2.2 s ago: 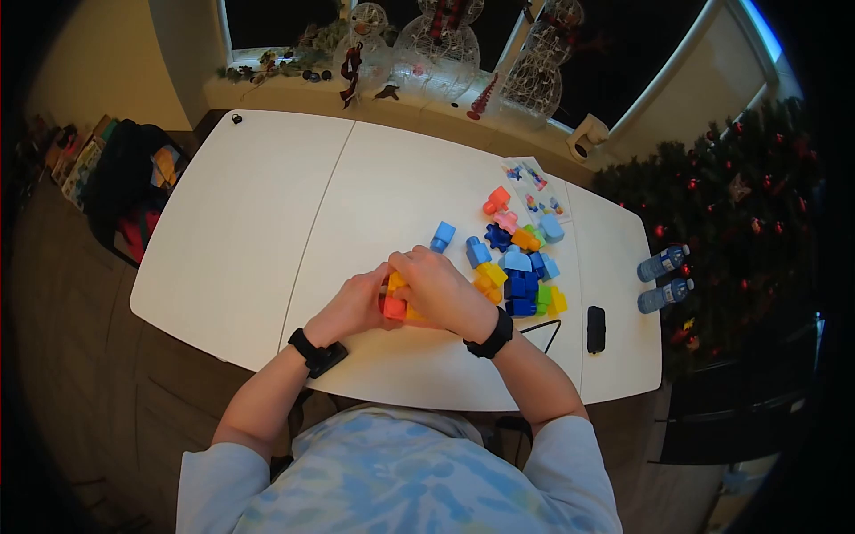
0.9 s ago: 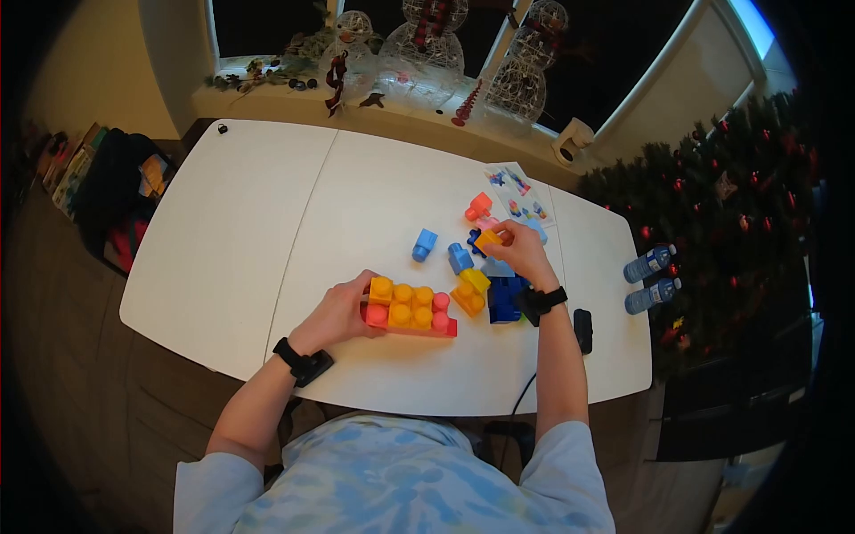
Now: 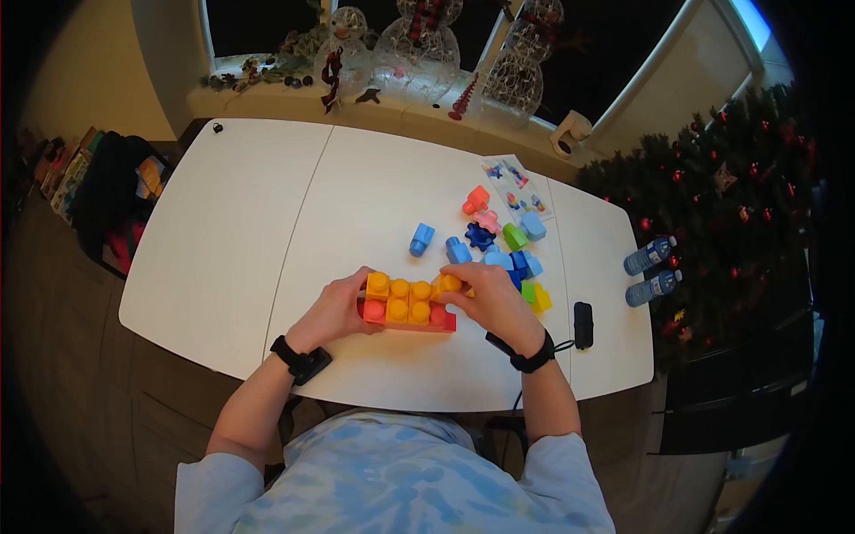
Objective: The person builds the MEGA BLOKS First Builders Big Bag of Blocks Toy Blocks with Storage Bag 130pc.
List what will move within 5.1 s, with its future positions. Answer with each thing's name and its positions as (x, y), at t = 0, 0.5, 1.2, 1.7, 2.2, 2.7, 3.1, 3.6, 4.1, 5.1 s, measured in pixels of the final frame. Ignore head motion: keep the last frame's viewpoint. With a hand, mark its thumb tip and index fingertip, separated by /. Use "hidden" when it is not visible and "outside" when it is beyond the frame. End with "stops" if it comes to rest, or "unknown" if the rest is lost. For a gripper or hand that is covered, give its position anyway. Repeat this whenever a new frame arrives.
block structure with red base: (407, 308) (407, 307) (407, 305) (407, 305) (398, 304) (401, 304) (409, 302) (408, 303) (408, 302) (379, 307)
two-stud orange block: hidden hidden (467, 295) (427, 263) (408, 281) (409, 284) stops
yellow block: (473, 273) (473, 273) (473, 273) (473, 273) (473, 273) (473, 273) (473, 273) (470, 271) (469, 262) (380, 277)
right hand: (446, 293)/(445, 272) (442, 297)/(438, 276) (471, 296)/(479, 282) (449, 269)/(450, 248) (420, 292)/(416, 275) (419, 290)/(416, 274) (499, 251)/(506, 227) (466, 271)/(475, 246) (466, 275)/(473, 244) (385, 285)/(384, 258)

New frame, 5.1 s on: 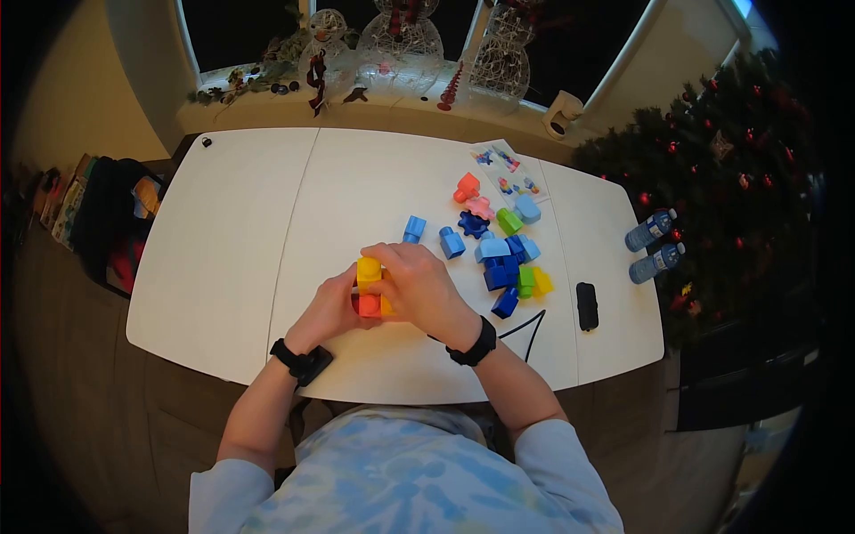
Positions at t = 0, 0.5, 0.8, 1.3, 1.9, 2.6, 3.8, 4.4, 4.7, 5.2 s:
block structure with red base: (374, 303) (403, 295) (403, 295) (403, 295) (392, 296) (402, 293) stops
small orange block: (437, 278) (437, 278) (437, 278) (438, 278) (419, 275) hidden (436, 278) stops
dark blue block: (494, 274) (493, 265) (486, 265) (462, 232) (393, 269) stops
dark blue block: (510, 271) (510, 271) (510, 271) (510, 271) (510, 271) (510, 271) (492, 248) (418, 269) stops
left hand: (378, 317)/(375, 272) (381, 319)/(374, 275) (378, 319)/(373, 272) (378, 318)/(374, 272) (378, 318)/(372, 274) (382, 321)/(376, 265) (388, 289)/(386, 253) (387, 288)/(383, 255) (387, 288)/(383, 256) (382, 296)/(376, 248)
right hand: (375, 280)/(370, 253) (488, 269)/(501, 250) (482, 276)/(495, 257) (463, 243)/(474, 200) (397, 279)/(389, 248) (415, 262)/(415, 227) (487, 257)/(492, 229) (416, 283)/(410, 251) (416, 280)/(413, 251) (500, 241)/(511, 217)

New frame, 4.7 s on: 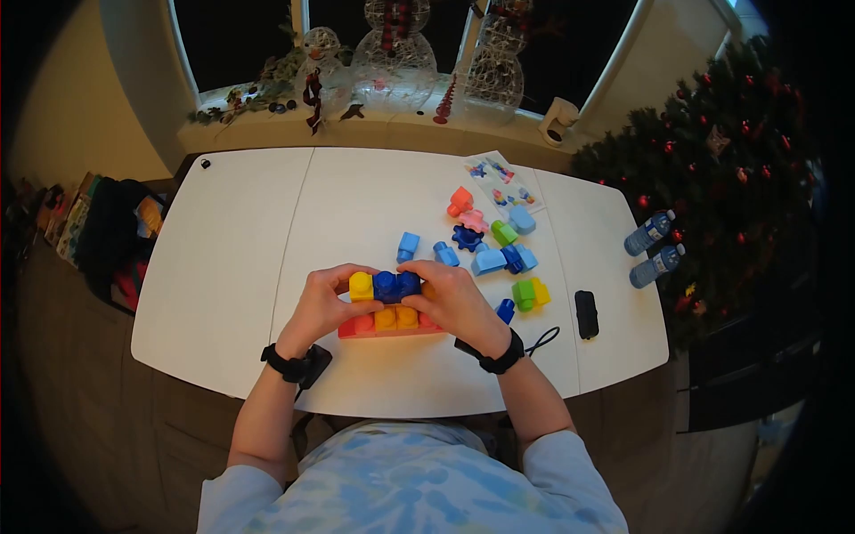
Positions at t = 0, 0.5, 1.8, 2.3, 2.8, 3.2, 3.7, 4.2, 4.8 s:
yellow block: (540, 292) hidden (440, 275) (431, 284) (431, 284) (431, 285) hidden hidden hidden
green block: (524, 295) (524, 295) (524, 295) (524, 295) (524, 295) (525, 275) (367, 277) (355, 277) (359, 278)
right hand: (406, 295)/(403, 267) (489, 254)/(500, 230) (444, 284)/(437, 244) (431, 296)/(426, 265) (504, 285)/(514, 249) (527, 289)/(529, 271) (378, 281)/(381, 252) (360, 282)/(359, 264) (390, 275)/(394, 240)

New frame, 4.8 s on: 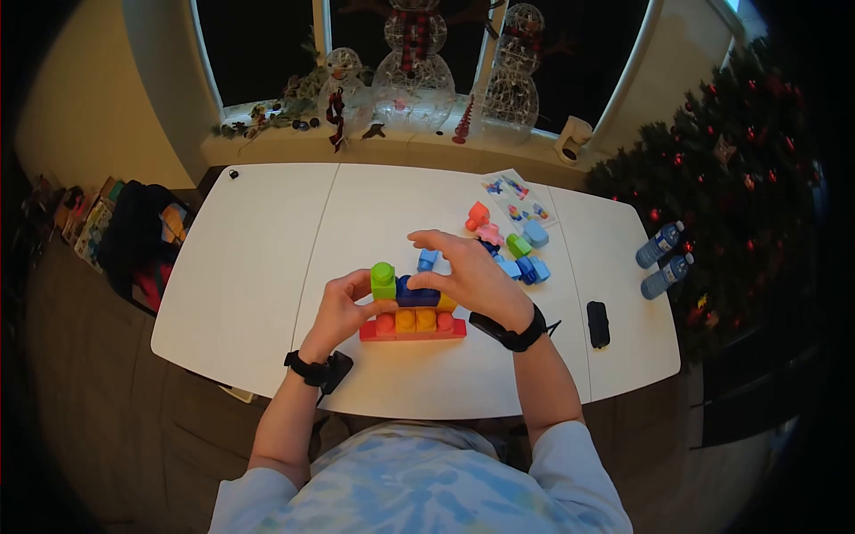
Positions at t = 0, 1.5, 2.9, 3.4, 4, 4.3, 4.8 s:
dark blue block: (526, 270) (526, 270) (521, 271) (465, 257) (432, 276) stops
right hand: (412, 275)/(417, 244) (409, 287)/(408, 261) (521, 278)/(521, 261) (464, 272)/(464, 235) (433, 289)/(424, 254) (434, 285)/(428, 245) (514, 242)/(519, 229)

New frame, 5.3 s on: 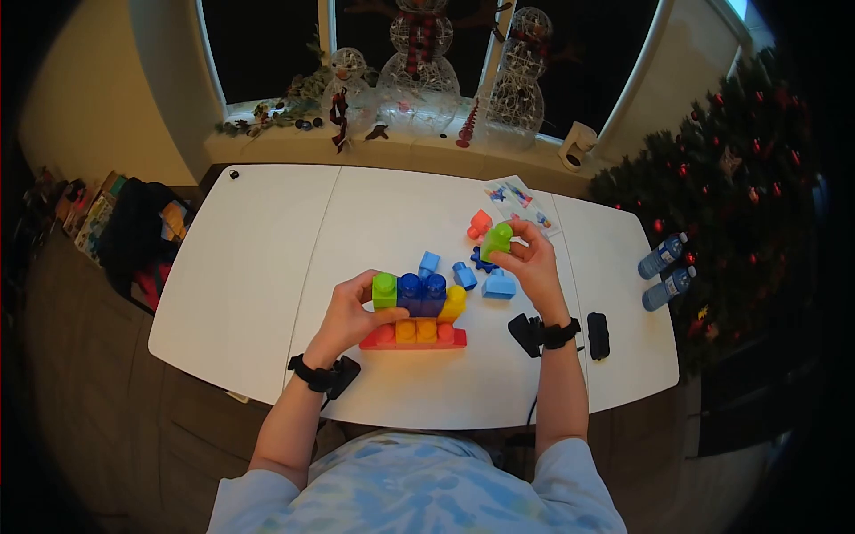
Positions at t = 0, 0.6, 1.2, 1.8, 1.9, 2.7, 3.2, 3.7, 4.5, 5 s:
block structure with red base: (415, 315) (417, 314) (388, 312) (393, 277) stops
yellow block: (456, 299) (449, 310) (420, 303) (421, 272) stops
green block: (385, 290) (382, 289) (347, 291) (354, 254) (357, 253) stops
dark blue block: (410, 290) (406, 288) (371, 287) (376, 250) (379, 249) hidden hidden hidden hidden hidden
dark blue block: (434, 290) (432, 289) (397, 285) (401, 248) (403, 247) (405, 241) (406, 246) (406, 249) hidden hidden
green block: (496, 242) (456, 289) (423, 284) (424, 249) (428, 248) (428, 248) (429, 249) (428, 249) (429, 244) (429, 240)
medium blue block: (429, 264) (429, 264) (429, 264) (465, 302) (474, 283) (382, 234) stops
medium blue block: (464, 275) (464, 275) (464, 275) (464, 275) (464, 275) hidden hidden (488, 304) (410, 229) (408, 232)
left hand: (406, 311)/(398, 285) (404, 312)/(398, 284) (375, 316)/(365, 285) (377, 279)/(370, 251) (382, 279)/(374, 251) (382, 267)/(374, 246) (382, 265)/(373, 244) (384, 257)/(374, 226) (384, 257)/(374, 234) (385, 257)/(374, 234)
right hand: (490, 251)/(499, 225) (450, 303)/(457, 273) (439, 275)/(420, 247) (471, 301)/(456, 288) (472, 297)/(465, 278) (385, 242)/(386, 218) (425, 224)/(438, 193) (481, 310)/(491, 294) (405, 239)/(409, 203) (405, 242)/(409, 211)

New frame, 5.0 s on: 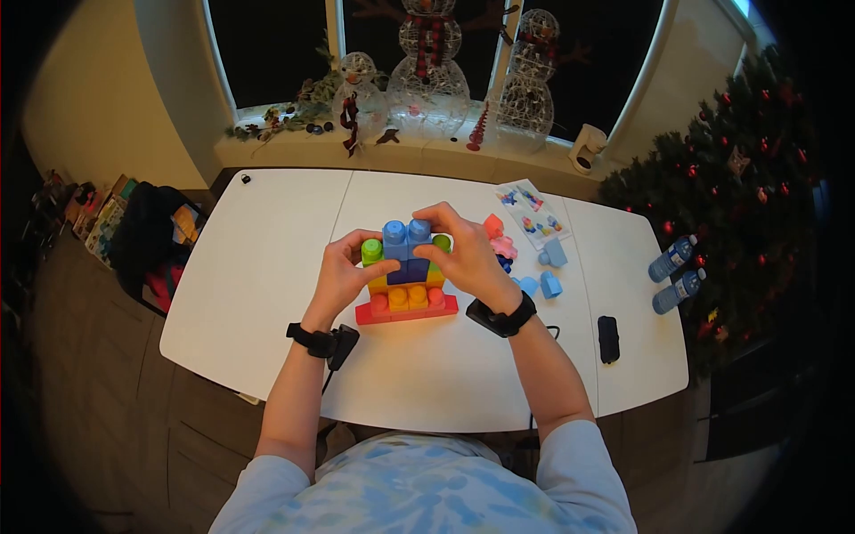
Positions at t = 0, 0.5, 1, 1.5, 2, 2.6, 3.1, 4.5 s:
green block: (441, 244) (440, 251) (440, 251) (440, 252) (441, 252) (442, 258) (437, 263) (441, 253)
light blue wide rounded block: (526, 286) (526, 286) (526, 286) (526, 286) (519, 290) (451, 208) (393, 227) (408, 231)
left hand: (397, 261)/(386, 238) (394, 260)/(385, 236) (395, 262)/(385, 238) (393, 262)/(385, 238) (392, 260)/(385, 237) (413, 254)/(402, 222) (413, 254)/(398, 234) (409, 257)/(399, 229)
right hand: (417, 246)/(420, 215) (487, 216)/(488, 188) (553, 267)/(545, 237) (547, 269)/(544, 242) (516, 301)/(517, 275) (420, 222)/(458, 176) (411, 222)/(396, 194) (545, 292)/(548, 270)

